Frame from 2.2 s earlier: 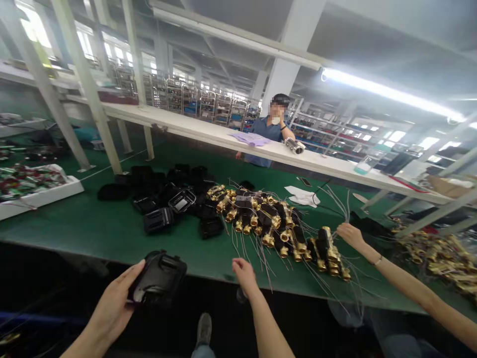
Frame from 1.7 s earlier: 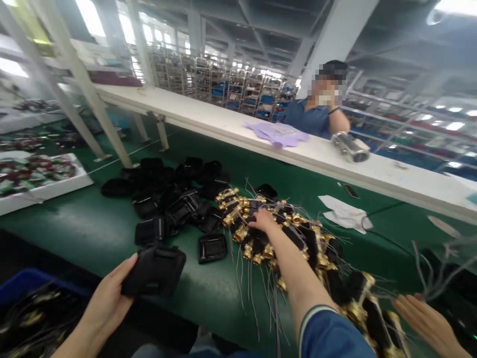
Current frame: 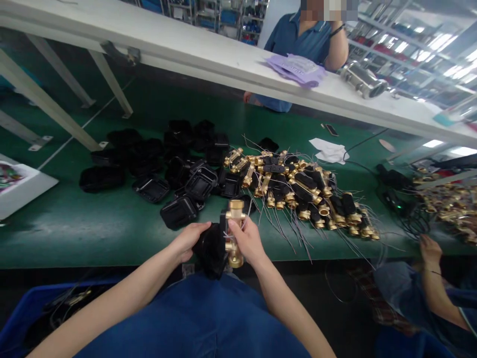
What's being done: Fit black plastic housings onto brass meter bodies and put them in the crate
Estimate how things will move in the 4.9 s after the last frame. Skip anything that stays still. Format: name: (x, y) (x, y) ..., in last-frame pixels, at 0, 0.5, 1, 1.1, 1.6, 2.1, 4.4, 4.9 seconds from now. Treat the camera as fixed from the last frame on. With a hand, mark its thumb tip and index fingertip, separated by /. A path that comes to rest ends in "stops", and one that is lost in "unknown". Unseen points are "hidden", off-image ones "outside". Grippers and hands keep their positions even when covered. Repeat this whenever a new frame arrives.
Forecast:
black plastic housing: (211, 251) (202, 260) (202, 236) (204, 234) (198, 239) (135, 306) hidden hidden
brass meter body with wires: (235, 234) (223, 246) (214, 250) (216, 250) (212, 249) (147, 282) hidden hidden
left hand: (214, 223)/(216, 230) (199, 230)/(207, 236) (202, 229)/(205, 239) (203, 230)/(206, 239) (194, 232)/(196, 244) (162, 296)/(147, 272) unknown
right hand: (229, 221)/(230, 222) (216, 230)/(217, 236) (209, 232)/(206, 240) (211, 233)/(207, 241) (208, 236)/(204, 249) (110, 315)/(130, 321) (282, 172)/(278, 162) (279, 178)/(281, 175)

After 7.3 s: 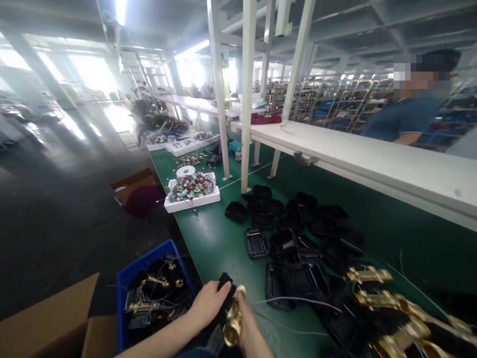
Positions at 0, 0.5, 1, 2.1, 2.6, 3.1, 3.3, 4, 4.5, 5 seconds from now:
black plastic housing: (222, 298) (233, 286) (223, 319) hidden hidden hidden hidden hidden hidden hidden
brass meter body with wires: (235, 317) (250, 320) (233, 330) (149, 294) hidden hidden hidden hidden hidden hidden
left hand: (230, 284)/(229, 289) (252, 291)/(246, 297) (223, 325)/(227, 311) (158, 292)/(158, 301) unknown

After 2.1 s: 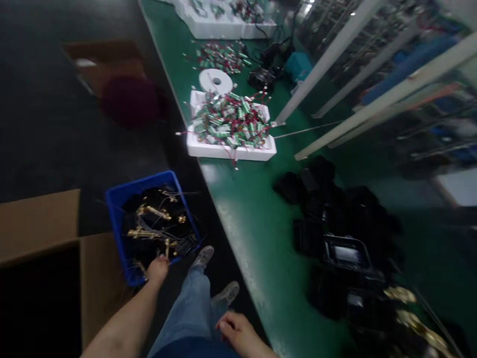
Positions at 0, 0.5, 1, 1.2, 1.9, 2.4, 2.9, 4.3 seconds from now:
right hand: (220, 322)/(215, 330) outside outside outside outside outside outside outside

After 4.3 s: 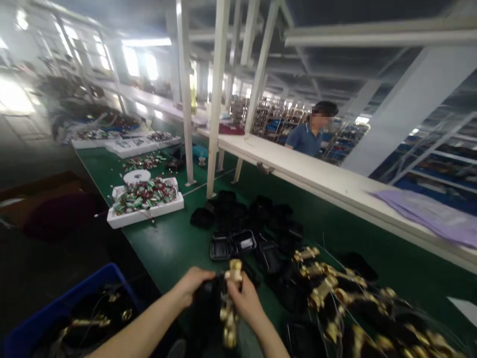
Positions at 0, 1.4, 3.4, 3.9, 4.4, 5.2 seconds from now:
brass meter body with wires: (232, 303) (200, 308) hidden hidden hidden hidden
black plastic housing: (221, 248) (221, 248) (221, 248) (222, 246) (204, 254) (192, 291)
brass meter body with wires: hidden hidden hidden hidden (323, 281) (212, 276)
right hand: (228, 283)/(230, 278) (209, 294)/(207, 317) (286, 297)/(285, 292) (321, 267)/(320, 277) (318, 262)/(318, 268) (209, 263)/(208, 263)

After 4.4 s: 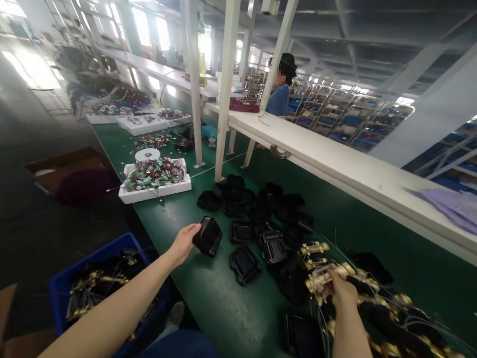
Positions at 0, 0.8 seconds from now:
black plastic housing: (208, 236) (190, 271)
brass meter body with wires: (330, 277) (212, 262)
left hand: (203, 223)/(206, 228) (199, 244)/(196, 252)
right hand: (328, 258)/(326, 264) (210, 249)/(209, 248)

